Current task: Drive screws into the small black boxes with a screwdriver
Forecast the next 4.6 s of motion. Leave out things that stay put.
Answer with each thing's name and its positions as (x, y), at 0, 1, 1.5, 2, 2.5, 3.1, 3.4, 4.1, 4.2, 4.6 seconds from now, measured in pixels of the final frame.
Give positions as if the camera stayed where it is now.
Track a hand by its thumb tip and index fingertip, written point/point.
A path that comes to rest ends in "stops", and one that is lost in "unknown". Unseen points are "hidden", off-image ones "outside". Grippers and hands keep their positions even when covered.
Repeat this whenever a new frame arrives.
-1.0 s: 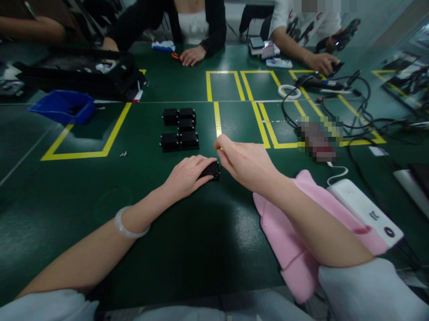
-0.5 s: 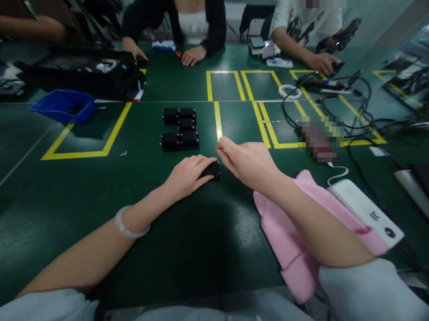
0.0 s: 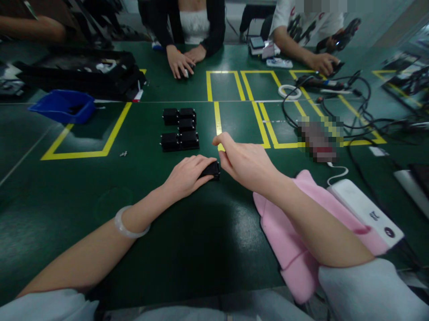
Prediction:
small screwdriver with yellow cap: (221, 152) (220, 151) (218, 153) (219, 155) (220, 152) (223, 152) (232, 154) (236, 143) (233, 146) (228, 148)
left hand: (214, 176)/(215, 162) (213, 176)/(215, 162) (211, 174)/(216, 161) (218, 176)/(217, 169) (219, 172)/(217, 169) (223, 170)/(218, 169) (218, 172)/(214, 170) (142, 143)/(136, 146) (140, 143)/(133, 146) (137, 142)/(132, 144)
right hand: (221, 151)/(216, 146) (220, 152)/(216, 146) (216, 154)/(218, 153) (217, 154)/(218, 152) (221, 154)/(217, 148) (223, 152)/(218, 148) (233, 143)/(225, 140) (236, 136)/(231, 132) (233, 138)/(228, 135) (227, 141)/(223, 139)

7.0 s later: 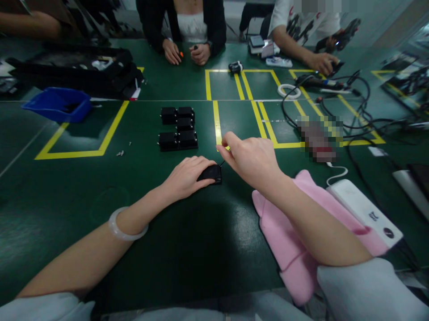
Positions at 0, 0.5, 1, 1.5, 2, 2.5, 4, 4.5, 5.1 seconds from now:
right hand: (219, 146)/(227, 146) (219, 147)/(221, 144) (224, 144)/(221, 139) (220, 146)/(218, 144) (221, 144)/(221, 144) (220, 145)/(222, 144) (222, 147)/(224, 146) (225, 145)/(222, 142) (227, 145)/(224, 142)

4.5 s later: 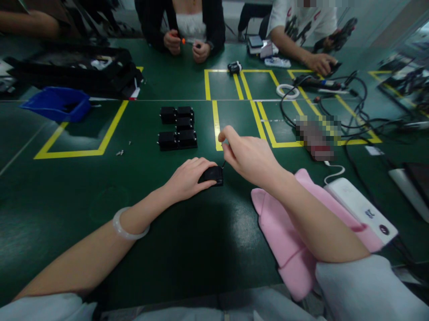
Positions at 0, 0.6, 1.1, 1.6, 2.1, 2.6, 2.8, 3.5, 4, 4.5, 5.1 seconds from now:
right hand: (224, 144)/(222, 141) (226, 144)/(224, 141) (225, 144)/(224, 140) (223, 147)/(221, 145) (223, 147)/(218, 141) (220, 147)/(221, 145) (224, 145)/(220, 138) (223, 147)/(220, 142) (216, 149)/(220, 147) (221, 146)/(220, 144) (221, 146)/(224, 145)

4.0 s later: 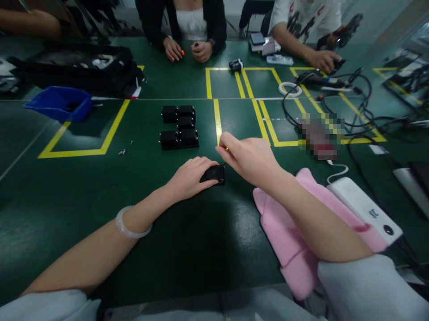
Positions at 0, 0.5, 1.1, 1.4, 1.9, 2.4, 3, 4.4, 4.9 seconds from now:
right hand: (218, 148)/(221, 146) (223, 146)/(222, 143) (223, 145)/(226, 144) (222, 146)/(225, 145) (225, 144)/(220, 138) (225, 142)/(221, 141) (223, 147)/(218, 144) (218, 144)/(218, 141) (221, 143)/(219, 140)

